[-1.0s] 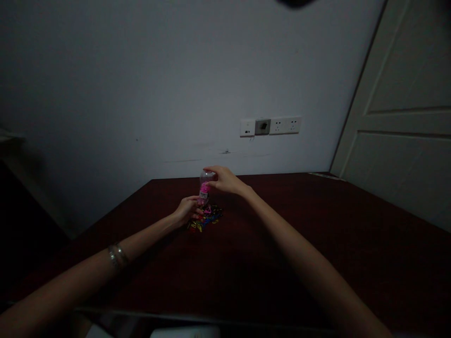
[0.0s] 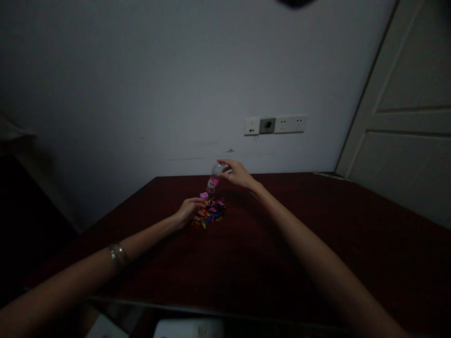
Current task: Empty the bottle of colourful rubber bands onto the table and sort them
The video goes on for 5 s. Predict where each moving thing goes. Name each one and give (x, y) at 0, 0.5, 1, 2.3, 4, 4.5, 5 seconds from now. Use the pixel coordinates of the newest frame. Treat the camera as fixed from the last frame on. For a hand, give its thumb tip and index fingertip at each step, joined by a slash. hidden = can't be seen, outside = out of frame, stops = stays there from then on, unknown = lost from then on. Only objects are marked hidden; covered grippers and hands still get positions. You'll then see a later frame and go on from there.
clear plastic bottle: (215, 177) (217, 179) (215, 175) (216, 186) (223, 182) (222, 186) (220, 186)
pink bottle cap: (204, 195) (204, 196) (203, 196) (204, 197) (208, 184) (208, 184) (205, 181)
left hand: (204, 208)/(205, 202) (204, 207)/(205, 203) (204, 208)/(206, 193) (208, 205)/(210, 203) (207, 180)/(210, 187) (207, 180)/(209, 186) (206, 181)/(208, 183)
right hand: (218, 178)/(214, 164) (220, 175)/(216, 160) (222, 173)/(220, 159) (220, 183)/(215, 169) (230, 185)/(235, 178) (228, 193)/(231, 182) (225, 194)/(228, 185)

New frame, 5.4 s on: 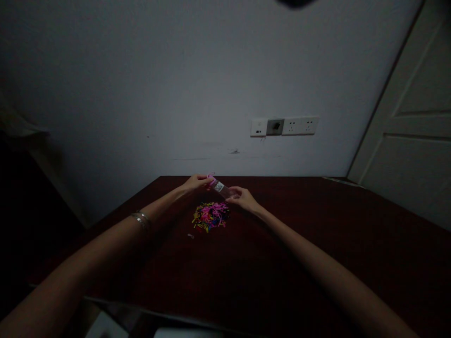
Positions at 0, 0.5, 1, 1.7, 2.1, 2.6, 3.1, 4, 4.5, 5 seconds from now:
clear plastic bottle: (223, 190) (225, 190) (223, 188) (225, 183) (223, 178) (221, 181) stops
pink bottle cap: (211, 181) (212, 184) (210, 186) (221, 173) stops
large bunch of colourful rubber bands: (211, 215) (211, 215) (211, 215) (211, 215) (211, 215) (211, 215) (211, 215) (212, 214) (205, 202) (205, 200)
left hand: (214, 180)/(214, 182) (215, 178)/(214, 187) (213, 178)/(211, 189) (218, 176)/(213, 171) (208, 196)/(206, 188) (207, 198)/(208, 192) (207, 203)/(208, 195) (209, 225)/(213, 206) (202, 206)/(206, 201) (196, 185)/(194, 189)
right hand: (227, 201)/(228, 191) (229, 201)/(230, 190) (234, 194)/(229, 191) (225, 196)/(226, 187) (220, 190)/(223, 183) (218, 192)/(221, 185) (219, 191)/(223, 182) (219, 219)/(210, 205) (210, 204)/(208, 203) (204, 193)/(206, 192)

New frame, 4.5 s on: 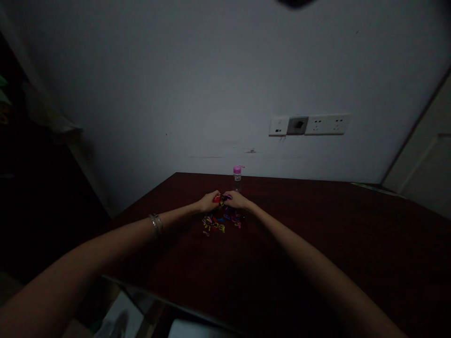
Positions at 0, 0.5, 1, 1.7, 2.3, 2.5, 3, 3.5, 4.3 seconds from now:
large bunch of colourful rubber bands: (221, 201) (221, 198) (218, 212) (218, 204) (220, 213) (217, 209) (217, 207) (217, 214) (217, 214)
left hand: (218, 204)/(221, 199) (212, 183)/(210, 187) (212, 216)/(219, 200) (210, 188)/(208, 191) (210, 206)/(215, 200) (207, 218)/(216, 205) (208, 200)/(207, 200) (206, 192)/(203, 198) (204, 194)/(210, 195)
right hand: (226, 203)/(223, 202) (220, 191)/(222, 191) unknown

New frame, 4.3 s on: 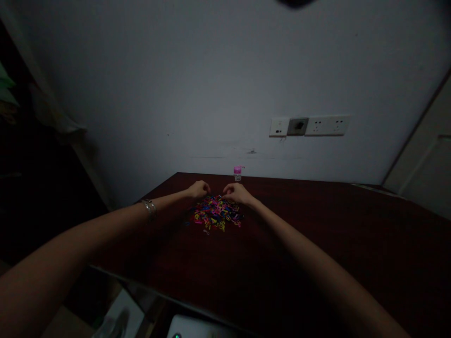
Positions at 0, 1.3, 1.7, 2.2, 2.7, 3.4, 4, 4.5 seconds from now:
left hand: (204, 193)/(210, 194) (260, 202)/(260, 197) (250, 201)/(250, 197) (250, 201)/(250, 196) (250, 201)/(250, 196) (246, 193)/(246, 194) (208, 200)/(206, 192) (201, 194)/(200, 191)
right hand: (224, 197)/(224, 195) (289, 207)/(287, 203) (290, 209)/(287, 203) (290, 209)/(287, 203) (289, 209)/(287, 203) (277, 207)/(277, 199) (227, 203)/(228, 194) unknown

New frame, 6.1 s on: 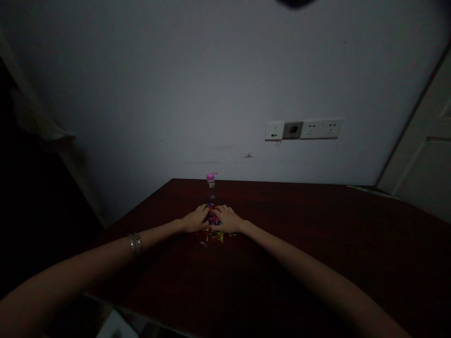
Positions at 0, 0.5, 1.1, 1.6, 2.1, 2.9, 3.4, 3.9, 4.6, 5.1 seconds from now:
large bunch of colourful rubber bands: (213, 220) (212, 217) (238, 195) (286, 194) (285, 220) stops
left hand: (209, 222)/(213, 209) (210, 218)/(210, 213) (223, 191)/(222, 195) (266, 192)/(266, 193) (270, 193)/(271, 200) (249, 191)/(244, 200) (190, 211)/(189, 209) (202, 216)/(204, 216) (205, 215)/(214, 210) (201, 217)/(207, 211)
right hand: (209, 229)/(211, 213) (214, 221)/(213, 215) (238, 192)/(239, 196) (276, 193)/(277, 196) (284, 195)/(282, 194) (260, 207)/(255, 199) (230, 206)/(235, 203) (218, 219)/(219, 223) (213, 208)/(211, 211) (221, 218)/(223, 210)

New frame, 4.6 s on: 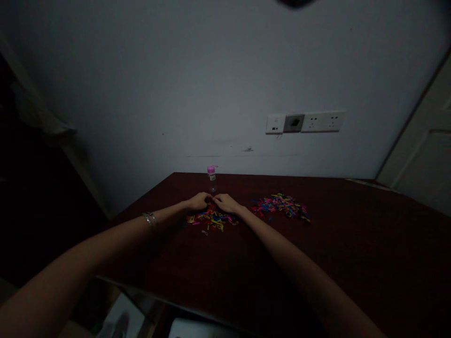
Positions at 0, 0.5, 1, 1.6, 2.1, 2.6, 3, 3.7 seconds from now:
small bunch of colourful rubber bands: (212, 216) (213, 218) (208, 218) (208, 220) (209, 221) (205, 219) (207, 220) (247, 195)
left hand: (206, 206)/(215, 202) (202, 208)/(208, 203) (200, 211)/(205, 210) (200, 209)/(207, 209) unknown
right hand: (214, 200)/(212, 203) (222, 209)/(223, 202) (218, 208)/(214, 206) (218, 207)/(215, 206) (217, 239)/(215, 208) (201, 235)/(200, 212) (203, 226)/(206, 223) (242, 190)/(244, 195)

